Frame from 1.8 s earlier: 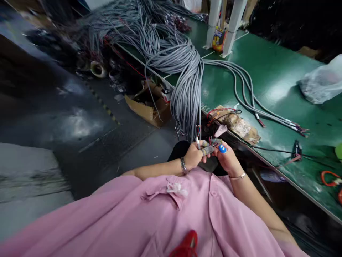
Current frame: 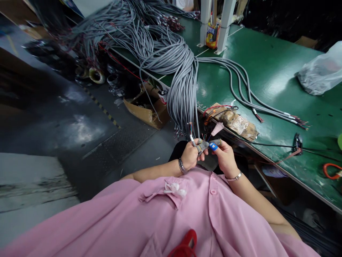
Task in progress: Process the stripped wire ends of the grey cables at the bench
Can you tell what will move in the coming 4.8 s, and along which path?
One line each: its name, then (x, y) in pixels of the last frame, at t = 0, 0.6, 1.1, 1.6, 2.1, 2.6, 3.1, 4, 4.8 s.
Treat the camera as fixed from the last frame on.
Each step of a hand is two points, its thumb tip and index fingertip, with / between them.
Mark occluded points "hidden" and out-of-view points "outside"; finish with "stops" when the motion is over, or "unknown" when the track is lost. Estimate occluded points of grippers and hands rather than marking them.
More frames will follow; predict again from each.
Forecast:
right hand: (211, 145)/(212, 145) (228, 131)/(217, 135) (226, 126)/(216, 131) (228, 125)/(217, 130) (223, 125)/(215, 128) (222, 125)/(216, 128) (221, 125)/(215, 129) (220, 126)/(216, 129) (212, 146)/(212, 145)

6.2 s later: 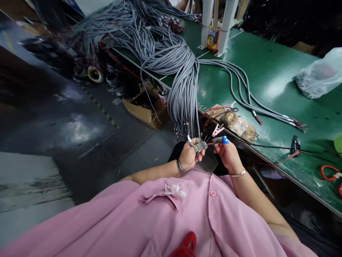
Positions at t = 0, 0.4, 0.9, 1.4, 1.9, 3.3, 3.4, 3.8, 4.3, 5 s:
left hand: (205, 142)/(203, 148) (209, 140)/(209, 145) (211, 141)/(209, 145) (207, 139)/(206, 143) (208, 139)/(208, 142) (207, 139)/(207, 142) (206, 139)/(206, 143) (208, 146)/(205, 151) (212, 148)/(209, 153) (209, 146)/(205, 151)
right hand: (224, 137)/(216, 141) (225, 126)/(216, 132) (226, 125)/(216, 131) (222, 127)/(216, 129) (224, 124)/(217, 128) (224, 125)/(218, 129) (228, 127)/(217, 131) (214, 143)/(213, 144) (217, 142)/(214, 143) (209, 144)/(209, 145)

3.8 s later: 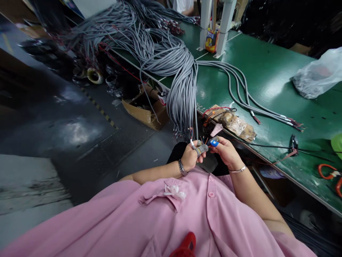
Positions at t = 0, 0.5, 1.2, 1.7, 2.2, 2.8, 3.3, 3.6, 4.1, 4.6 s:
left hand: (207, 146)/(204, 151) (210, 148)/(207, 152) (207, 146)/(204, 151) (203, 144)/(201, 148) (206, 146)/(203, 151) (206, 145)/(203, 150) (207, 142)/(206, 145) (211, 139)/(210, 143) (209, 141)/(207, 145) (209, 139)/(205, 144)
right hand: (213, 143)/(212, 143) (216, 141)/(213, 143) (208, 144)/(208, 145) (210, 141)/(209, 144) (207, 144)/(206, 144) (208, 142)/(209, 142) (226, 129)/(216, 134) (226, 127)/(215, 132) (227, 126)/(216, 131) (221, 128)/(216, 131)

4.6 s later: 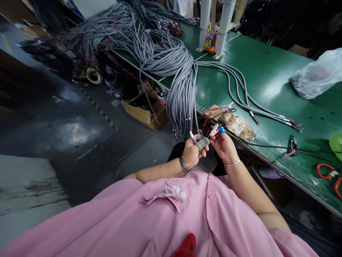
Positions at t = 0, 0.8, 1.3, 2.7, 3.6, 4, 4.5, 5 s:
grey cable with stripped wire ends: (196, 142) (197, 143) (197, 137) (190, 143) (196, 166) (201, 166) (202, 165) (197, 159)
left hand: (208, 139)/(205, 143) (209, 140)/(205, 145) (208, 138)/(204, 141) (202, 141)/(200, 145) (208, 174)/(214, 169) (213, 177)/(212, 170) (210, 172)/(209, 169) (208, 162)/(206, 163)
right hand: (221, 128)/(215, 130) (225, 127)/(216, 130) (221, 128)/(215, 130) (226, 138)/(220, 139) (209, 176)/(207, 168) (215, 169)/(215, 168) (208, 168)/(209, 166) (207, 159)/(207, 159)

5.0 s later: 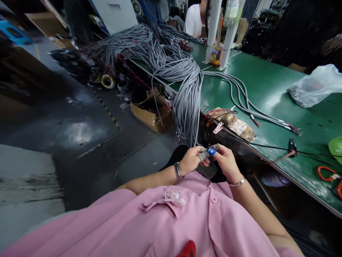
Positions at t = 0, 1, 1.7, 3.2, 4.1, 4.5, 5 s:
grey cable with stripped wire ends: (201, 151) (206, 143) (207, 141) (206, 136) stops
left hand: (211, 154)/(209, 156) (213, 145)/(210, 148) (213, 142)/(211, 146) (213, 137)/(210, 139) (213, 135)/(211, 137) stops
right hand: (210, 150)/(210, 152) (214, 141)/(212, 139) (215, 139)/(214, 141) (229, 123)/(218, 128) (223, 124)/(218, 128) stops

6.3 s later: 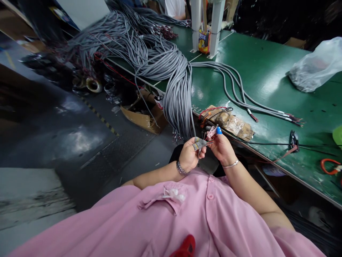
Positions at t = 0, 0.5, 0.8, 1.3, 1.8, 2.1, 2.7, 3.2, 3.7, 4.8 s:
grey cable with stripped wire ends: (198, 143) (199, 144) (200, 149) (203, 151) (204, 151) (200, 152) stops
left hand: (203, 143)/(202, 144) (204, 143)/(203, 144) (204, 149)/(201, 152) (209, 152)/(207, 154) (212, 157)/(209, 158) (204, 146)/(203, 148) (202, 147)/(202, 150) (202, 147)/(203, 150) (202, 146)/(202, 148) (204, 149)/(202, 150)
right hand: (218, 128)/(211, 131) (219, 127)/(211, 132) (211, 141)/(208, 144) (212, 148)/(211, 145) (208, 147)/(209, 149) (207, 144)/(208, 145) (202, 145)/(201, 143) (204, 144)/(205, 146) stops

